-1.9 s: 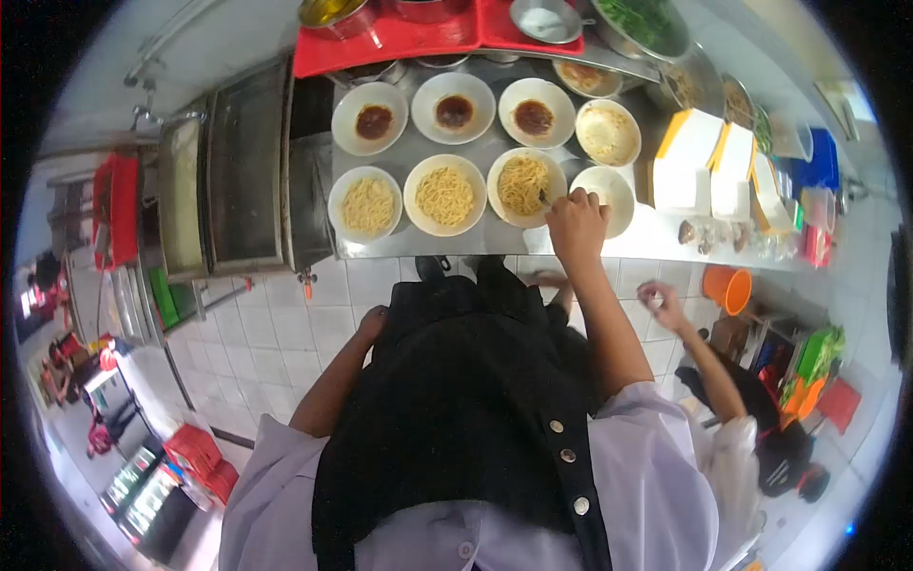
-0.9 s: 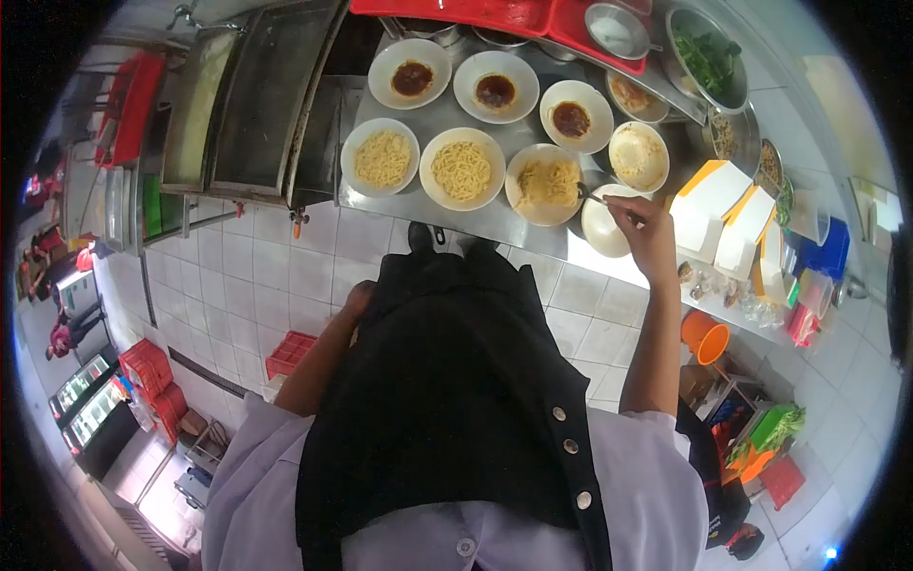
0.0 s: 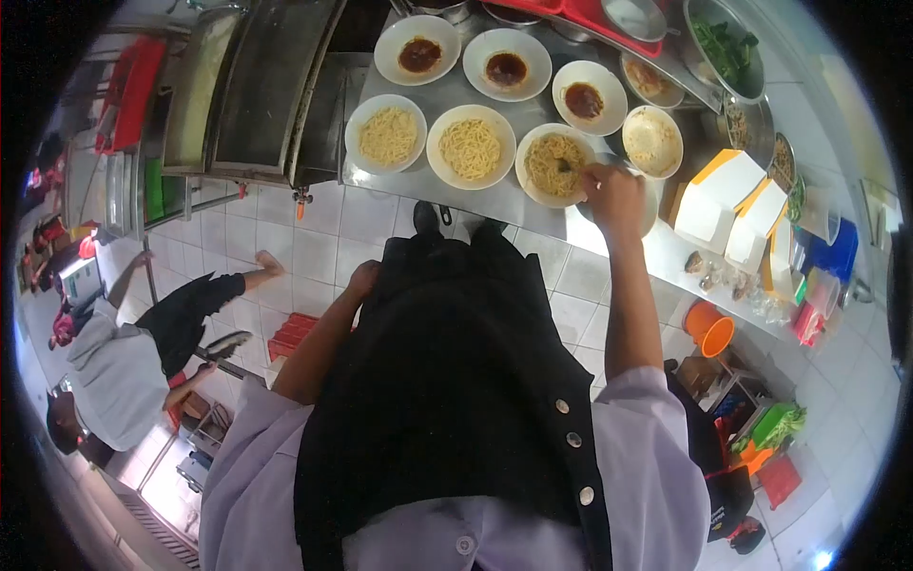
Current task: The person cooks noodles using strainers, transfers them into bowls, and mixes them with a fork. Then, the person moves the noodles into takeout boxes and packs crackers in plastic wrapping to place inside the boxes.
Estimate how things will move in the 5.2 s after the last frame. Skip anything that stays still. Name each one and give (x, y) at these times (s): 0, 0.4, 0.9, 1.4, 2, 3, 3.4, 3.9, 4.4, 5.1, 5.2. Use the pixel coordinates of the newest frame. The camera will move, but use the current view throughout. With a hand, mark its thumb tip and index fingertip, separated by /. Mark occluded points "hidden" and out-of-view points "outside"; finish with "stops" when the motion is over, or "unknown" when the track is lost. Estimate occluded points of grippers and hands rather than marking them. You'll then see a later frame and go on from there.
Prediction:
metal fork: (579, 170) (619, 187) (616, 187) (610, 180) (592, 190) (541, 165) (584, 183) (495, 145) (477, 150) (490, 155) (505, 160)
left hand: (383, 270)/(385, 268) (379, 267)/(381, 266) (377, 263)/(381, 266) (377, 259)/(381, 259) (368, 253)/(371, 251) (347, 266)/(350, 263) stops
right hand: (593, 180)/(591, 175) (632, 197)/(630, 189) (636, 199)/(632, 192) (619, 193)/(617, 185) (604, 214)/(600, 202) (565, 177)/(561, 173) (606, 207)/(602, 195) (519, 157)/(513, 150) (491, 157)/(489, 152) (516, 165)/(510, 157) (533, 171)/(529, 162)

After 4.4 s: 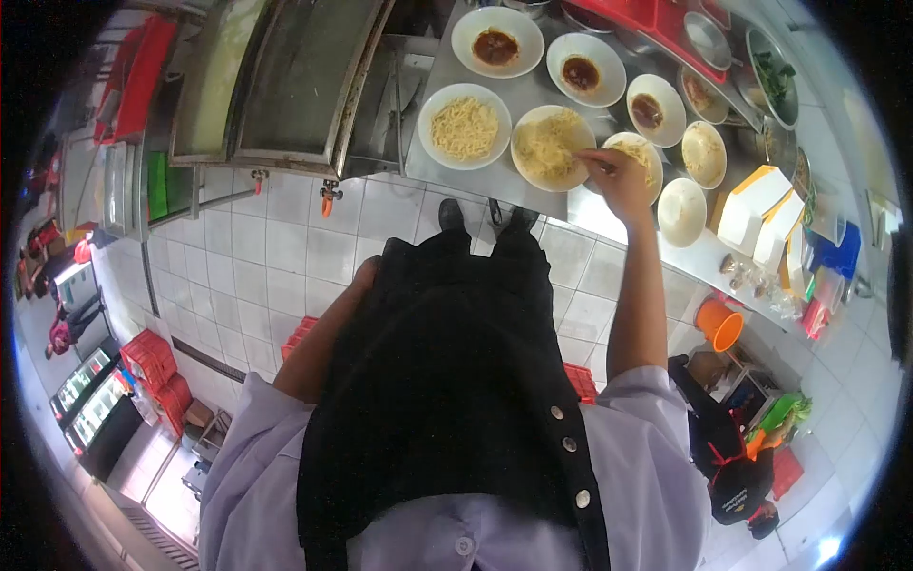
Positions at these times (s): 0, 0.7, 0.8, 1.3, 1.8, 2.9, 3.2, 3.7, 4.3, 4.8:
metal fork: (578, 154) (602, 162) (613, 168) (601, 163) (594, 161) (565, 159) (610, 164) (565, 155) (496, 138) (493, 139)
left hand: (387, 263)/(392, 265) (386, 260)/(395, 263) (387, 263)/(395, 266) (384, 259)/(393, 263) (380, 259)/(390, 262) (389, 273)/(393, 271) (386, 294)/(386, 288) (354, 271)/(355, 268) (323, 253)/(325, 250) (318, 254)/(319, 253)
right hand: (587, 162)/(581, 156) (620, 173)/(613, 165) (633, 181)/(628, 172) (621, 178)/(615, 166) (608, 177)/(602, 163) (583, 167)/(577, 160) (629, 175)/(621, 166) (584, 173)/(574, 160) (511, 156)/(508, 146) (514, 150)/(509, 142)

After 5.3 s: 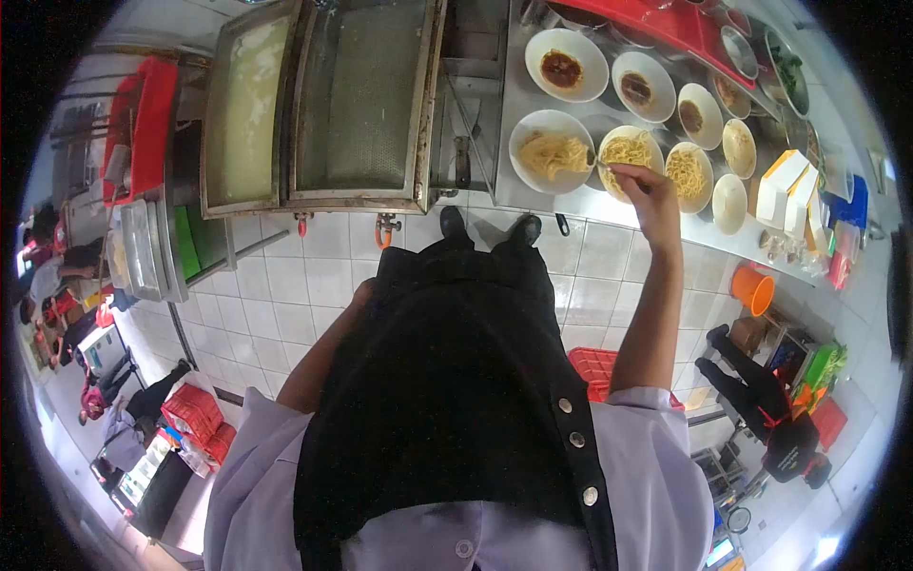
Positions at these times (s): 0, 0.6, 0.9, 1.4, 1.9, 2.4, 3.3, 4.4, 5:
metal fork: (602, 164) (604, 161) (577, 158) (604, 164) (607, 162) (569, 175) (784, 320) (855, 247) (796, 228)
white noodle bowl: (552, 151) (552, 151) (552, 151) (552, 151) (552, 151) (550, 152) (757, 287) (787, 213) (802, 214)
left hand: (390, 290)/(388, 285) (392, 290)/(393, 286) (396, 291)/(397, 287) (380, 309)/(380, 311) (425, 226)/(424, 234) (524, 113)/(520, 112) (757, 251)/(739, 233) (779, 193)/(767, 188) (797, 202)/(786, 191)
right hand: (616, 179)/(609, 166) (624, 179)/(618, 164) (595, 169)/(591, 160) (625, 178)/(617, 169) (624, 184)/(619, 171) (569, 180)/(574, 180) (793, 326)/(792, 322) (858, 256)/(854, 251) (802, 236)/(798, 233)

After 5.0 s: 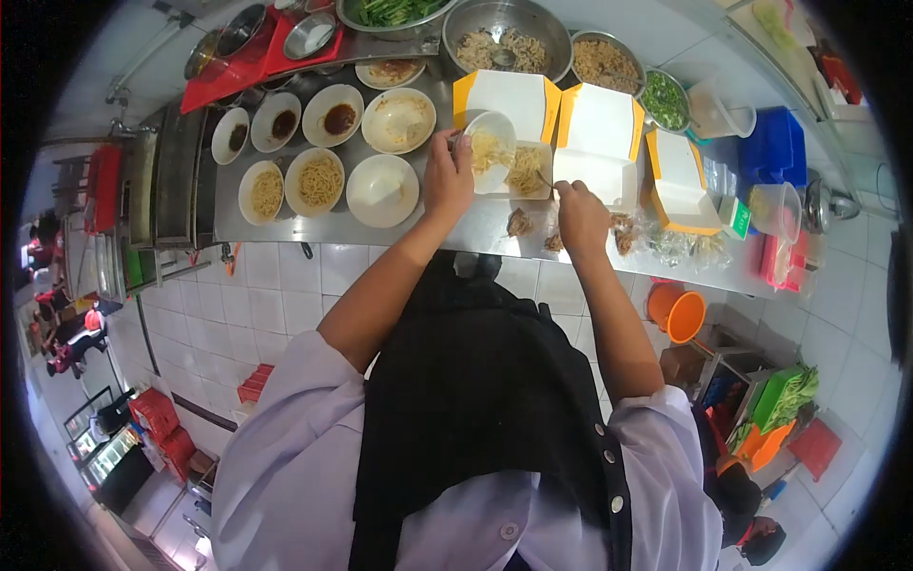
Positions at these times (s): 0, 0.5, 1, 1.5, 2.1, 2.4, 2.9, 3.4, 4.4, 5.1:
metal fork: (548, 184) (538, 146) (550, 147) (559, 147) (559, 177) (549, 180) (557, 173) (294, 198) (276, 175) (267, 177)
white noodle bowl: (488, 151) (516, 155) (527, 153) (528, 151) (523, 143) (507, 126) (263, 196) (216, 211) stops
left hand: (468, 139)/(456, 135) (500, 143)/(488, 127) (513, 150)/(503, 127) (519, 139)/(507, 121) (514, 139)/(496, 115) (482, 119)/(466, 105) (237, 223)/(249, 208) (199, 223)/(212, 219) (248, 206)/(257, 204) (219, 202)/(245, 188)
right hand: (567, 194)/(563, 192) (562, 160)/(554, 153) (571, 159)/(563, 150) (584, 158)/(572, 147) (574, 180)/(570, 176) (571, 181)/(563, 178) (576, 181)/(575, 176) (303, 204)/(307, 209) (275, 172)/(285, 164) (277, 176)/(283, 172)

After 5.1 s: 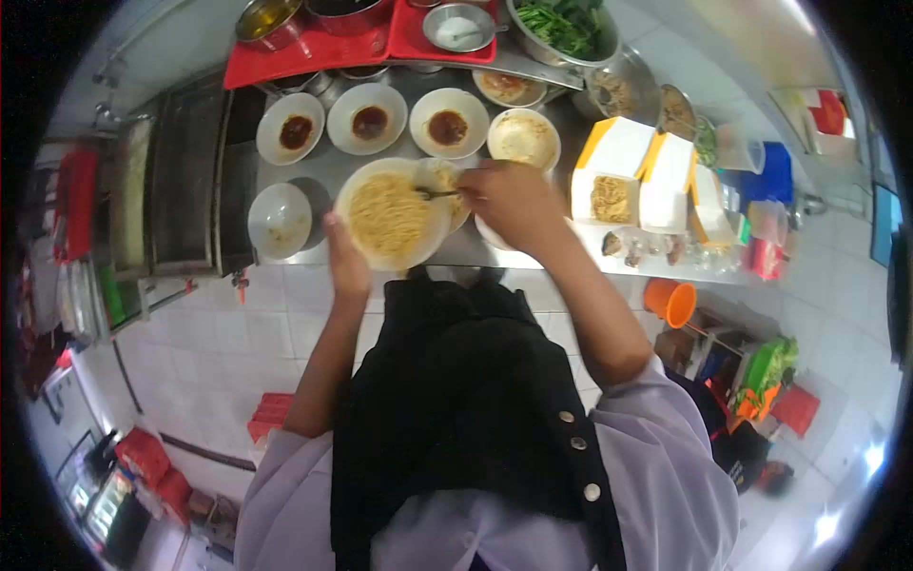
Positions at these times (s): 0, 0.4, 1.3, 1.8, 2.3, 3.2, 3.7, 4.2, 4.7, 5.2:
metal fork: (447, 193) (654, 216) (733, 223) (715, 234) (701, 222) (704, 214) (707, 227) (708, 225) (697, 226) (692, 240)
cream noodle bowl: (392, 214) (640, 197) (684, 196) (700, 209) (704, 205) (716, 211) (714, 213) (711, 205) (671, 183) (375, 268)
left hand: (326, 215)/(348, 198) (612, 175)/(607, 165) (677, 187)/(665, 175) (697, 205)/(689, 187) (700, 203)/(696, 185) (712, 201)/(707, 185) (713, 205)/(706, 188) (709, 195)/(701, 180) (661, 171)/(646, 168) (362, 301)/(356, 286)
right hand: (471, 195)/(471, 190) (669, 226)/(665, 218) (739, 231)/(734, 227) (724, 245)/(721, 236) (712, 232)/(707, 223) (715, 223)/(714, 219) (718, 233)/(716, 229) (720, 233)/(716, 231) (707, 228)/(706, 228) (702, 242)/(697, 241)

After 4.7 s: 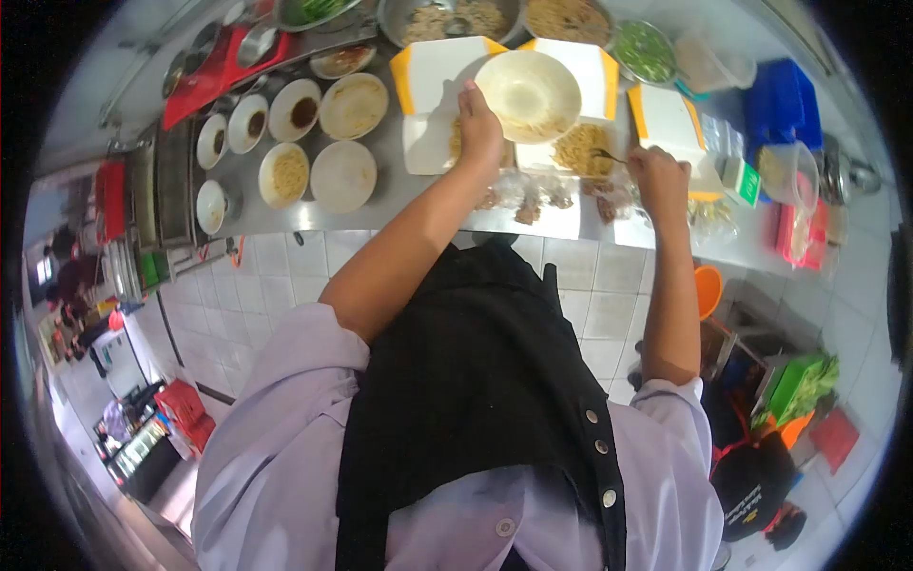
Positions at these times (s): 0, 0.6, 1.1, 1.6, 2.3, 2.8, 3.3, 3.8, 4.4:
metal fork: (616, 158) (544, 168) (285, 164) (250, 176) (701, 129) (716, 135) (709, 109) (718, 173) (748, 162)
cream noodle bowl: (526, 97) (260, 235) (255, 188) (237, 195) stops
cream noodle bowl: (284, 176) (284, 176) (284, 176) (262, 185) (467, 195) (577, 217) (612, 197) (668, 165) (670, 143)
white and yellow takeout box: (672, 134) (672, 134) (672, 134) (672, 134) (671, 142) (680, 151) (660, 113) (675, 104) (675, 104)
left hand: (465, 83)/(481, 88) (232, 260)/(244, 249) (247, 218)/(262, 213) (241, 206)/(256, 201) (391, 187)/(415, 170) (505, 204)/(517, 185) (554, 182)/(556, 164) (642, 135)/(626, 128) (658, 119)/(637, 109)
right hand: (635, 161)/(636, 162) (557, 168)/(557, 169) (289, 165)/(300, 160) (261, 176)/(269, 170) (690, 141)/(703, 147) (708, 137)/(713, 152) (694, 110)/(696, 109) (738, 189)/(727, 177) (756, 173)/(750, 162)

